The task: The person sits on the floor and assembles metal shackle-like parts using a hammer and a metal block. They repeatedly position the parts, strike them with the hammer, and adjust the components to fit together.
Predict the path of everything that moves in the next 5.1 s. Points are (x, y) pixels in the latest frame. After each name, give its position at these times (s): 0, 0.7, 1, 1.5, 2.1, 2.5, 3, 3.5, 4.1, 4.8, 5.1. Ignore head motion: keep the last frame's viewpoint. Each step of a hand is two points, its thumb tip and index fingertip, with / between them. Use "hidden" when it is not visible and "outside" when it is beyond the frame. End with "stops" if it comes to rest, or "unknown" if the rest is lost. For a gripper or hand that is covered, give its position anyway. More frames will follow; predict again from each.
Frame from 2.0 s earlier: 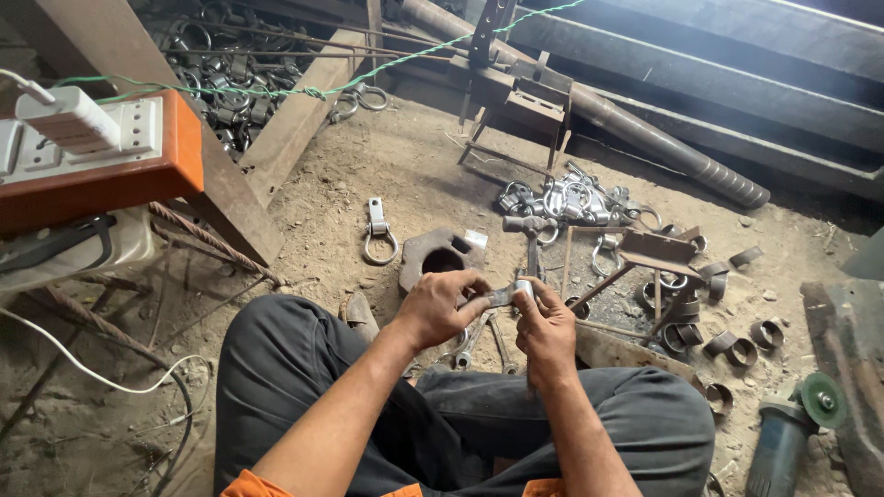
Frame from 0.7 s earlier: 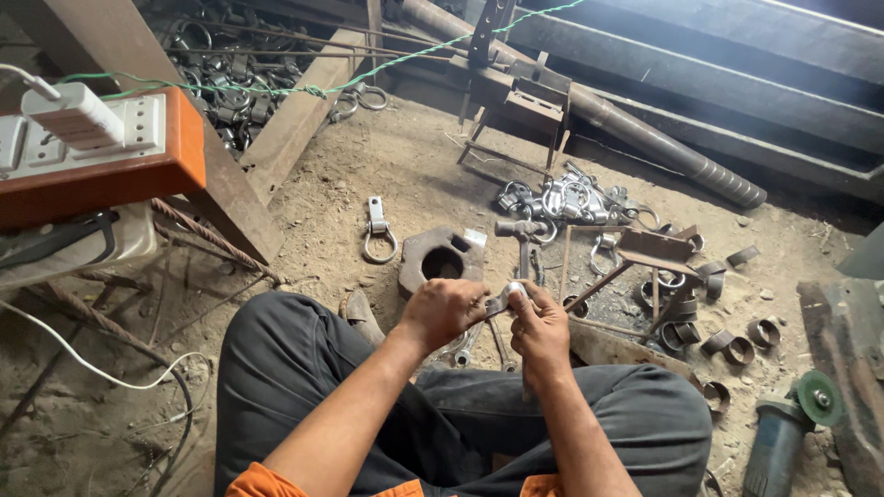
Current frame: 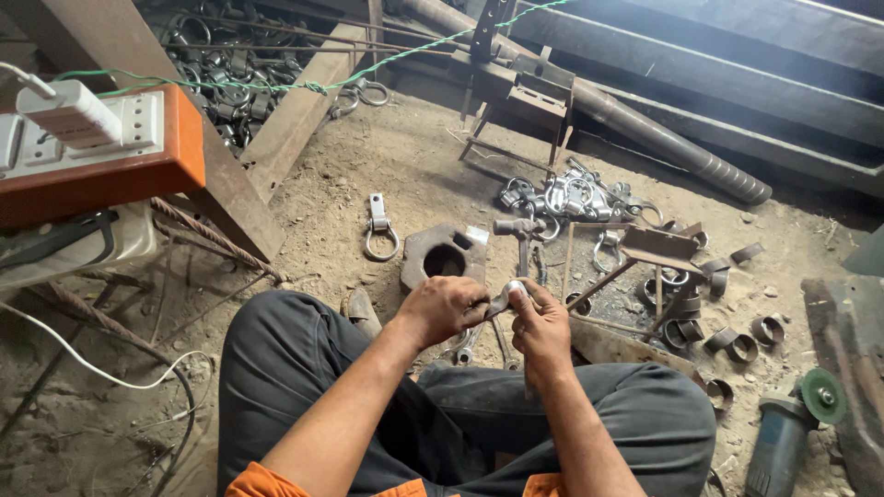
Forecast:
left hand: (489, 308)/(480, 303) (487, 309)/(491, 294) (490, 313)/(490, 300) (492, 314)/(493, 304) (487, 313)/(484, 305) (491, 315)/(493, 300) (491, 319)/(498, 304) (491, 316)/(491, 305) (489, 317)/(488, 304) (488, 312)/(487, 301) (484, 299)/(484, 279)
right hand: (515, 292)/(512, 279) (527, 286)/(516, 279) stops

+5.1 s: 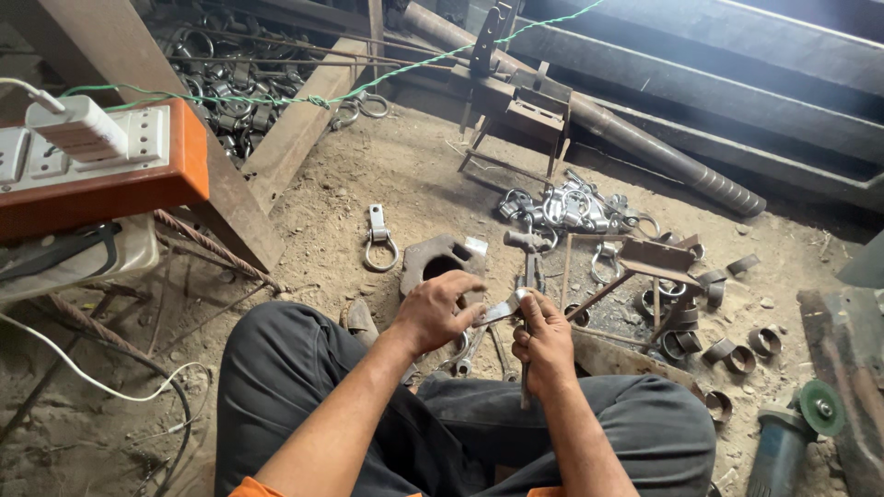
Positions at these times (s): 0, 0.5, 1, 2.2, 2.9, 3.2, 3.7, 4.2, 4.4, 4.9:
metal-handled hammer: (530, 276) (510, 303) (494, 316) (508, 330) (538, 370) stops
folded silver metal strap with hole: (503, 308) (492, 292) (443, 290) (437, 288) (424, 286) (427, 297) (431, 307) (442, 361) stops
U-shaped silver shackle ring: hidden hidden (452, 343) (452, 343) (452, 343) (451, 337) (466, 329) (473, 290) (475, 306) (457, 287)
left hand: (483, 308)/(483, 288) (477, 308)/(467, 316) (437, 305)/(427, 311) (437, 325)/(435, 320) (425, 294)/(431, 307) (433, 311)/(417, 315) (437, 328)/(420, 326) (443, 356)/(436, 354) (453, 312)/(451, 289) (450, 284)/(458, 292)
right hand: (530, 297)/(519, 290) (534, 295)/(523, 284) (510, 322)/(518, 294) (530, 329)/(526, 301) (465, 363)/(453, 350) (462, 360)/(462, 361) (470, 320)/(475, 320) (501, 280)/(487, 283) (506, 279)/(498, 288) (528, 281)/(523, 291)

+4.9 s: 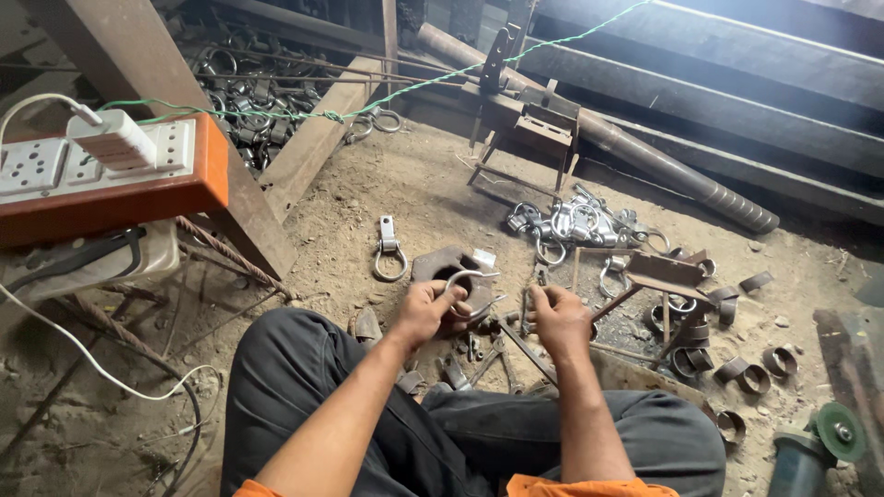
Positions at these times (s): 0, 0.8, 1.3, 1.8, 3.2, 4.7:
metal-handled hammer: (522, 345) (508, 332) (565, 288) (508, 285) (547, 282) (544, 268)
U-shaped silver shackle ring: (466, 293) (448, 285) (453, 284) (461, 277) (492, 292) (462, 279)
left hand: (459, 290)/(466, 298) (440, 276)/(448, 271) (454, 279)/(452, 275) (458, 281)/(458, 278) (481, 289)/(485, 275) (451, 282)/(446, 287)
right hand: (536, 289)/(531, 299) (514, 342)/(517, 345) (544, 314)/(521, 314) (492, 321)/(485, 327) (509, 302)/(516, 297) (537, 306)/(524, 308)

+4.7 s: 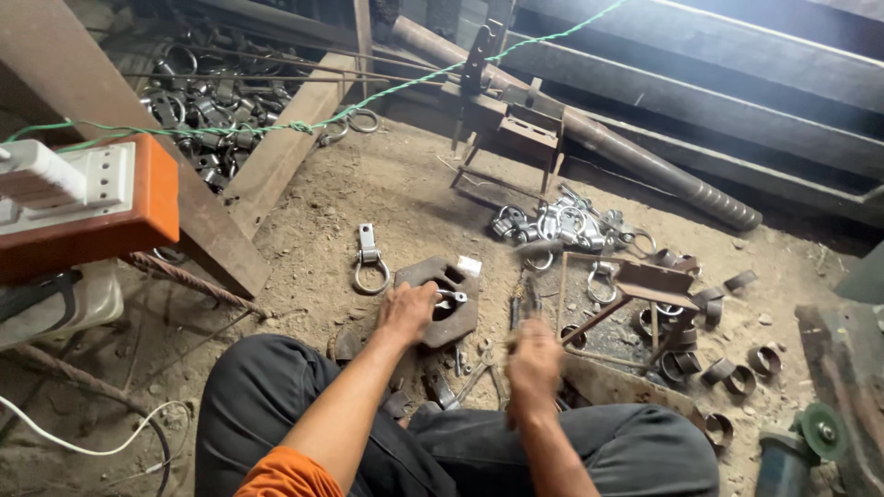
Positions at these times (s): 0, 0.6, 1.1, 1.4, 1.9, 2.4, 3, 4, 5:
metal-handled hammer: (533, 297) (563, 304) (507, 348) (541, 395) stops
folded silver metal strap with hole: (441, 391) (441, 391) (441, 391) (441, 391) (441, 391) (466, 364) (502, 319) (456, 306) (446, 283)
U-shaped silver shackle ring: (446, 297) (445, 295) (441, 307) (457, 324) (431, 308) (428, 307) (441, 332) (446, 354) (449, 338)
left hand: (435, 298)/(430, 303) (435, 299)/(430, 301) (432, 300)/(447, 312) (438, 312)/(455, 314) (411, 297)/(430, 297) (404, 288)/(419, 292) (427, 303)/(443, 318) (436, 317)/(444, 311) (442, 298)/(444, 293)
right hand: (526, 327)/(512, 329) (552, 320)/(540, 312) (514, 355)/(523, 337) (485, 336)/(463, 340) (448, 400)/(465, 384) (473, 384)/(482, 391) (494, 332)/(485, 303) (460, 332)/(469, 306) (472, 344)/(475, 347)

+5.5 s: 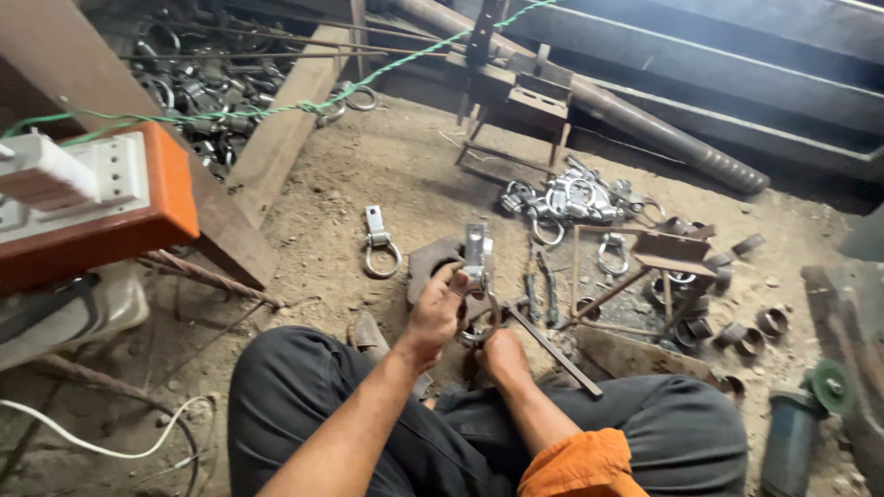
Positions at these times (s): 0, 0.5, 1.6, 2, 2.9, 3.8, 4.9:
folded silver metal strap with hole: (475, 255) (470, 254) (482, 276) (488, 280) (494, 279) (491, 274) (439, 267)
U-shaped silver shackle ring: (481, 318) (478, 314) (485, 342) (488, 348) (488, 335) (483, 335) (466, 319)
small steel bolt: hidden (471, 333) (515, 320) (513, 311) (494, 309) (492, 306) (459, 293)
left hand: (464, 273)/(478, 267) (463, 279)/(470, 267) (475, 299)/(487, 286) (479, 303)/(491, 292) (492, 317)/(489, 288) (490, 313)/(486, 284) (462, 275)/(444, 280)
right hand: (480, 355)/(485, 346) (475, 339)/(493, 335) (526, 316)/(545, 300) (528, 309)/(548, 302) (518, 308)/(522, 311) (506, 317)/(507, 304) (501, 348)/(502, 341)

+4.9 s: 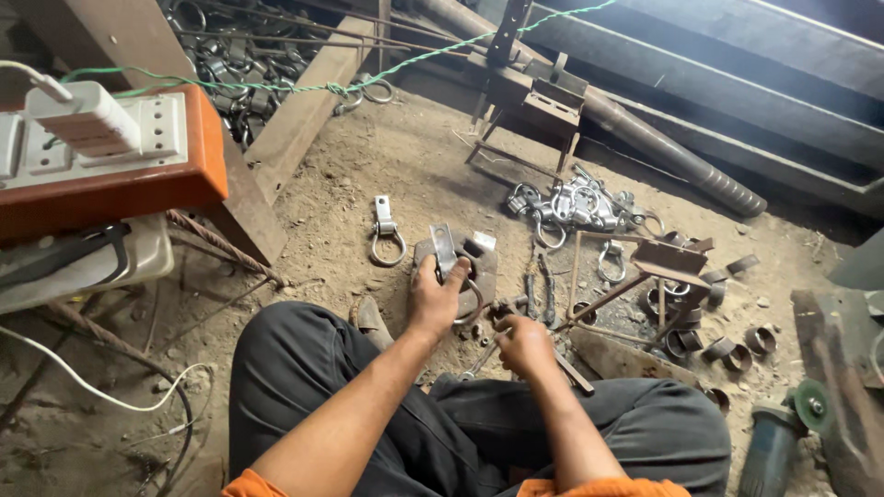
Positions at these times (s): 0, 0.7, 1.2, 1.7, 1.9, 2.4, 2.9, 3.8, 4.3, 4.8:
folded silver metal strap with hole: (445, 251) (456, 261) (486, 289) (480, 286) (482, 285) (483, 284) stops
U-shaped silver shackle ring: (467, 302) (469, 312) (493, 340) (482, 342) stops
small steel bolt: (463, 277) (472, 286) (499, 316) (491, 317) (492, 314) (490, 311) stops
small steel nut: hidden hidden (519, 319) (507, 319) (504, 318) (503, 315) (499, 313) stops
left hand: (467, 259)/(448, 264) (455, 264)/(460, 279) (478, 289)/(478, 296) (475, 291)/(473, 298) (476, 291)/(475, 300) (476, 286)/(479, 296) (471, 286)/(480, 293) (478, 285)/(483, 286) (472, 281)/(465, 274) (474, 282)/(477, 283)
right hand: (496, 338)/(497, 332) (490, 345)/(498, 337) (520, 311)/(528, 308) (509, 323)/(511, 311) (501, 325)/(504, 311) (505, 321)/(508, 306) (500, 322)/(503, 308) (511, 309)/(504, 305) (503, 322)/(506, 298) (503, 319)/(503, 306)

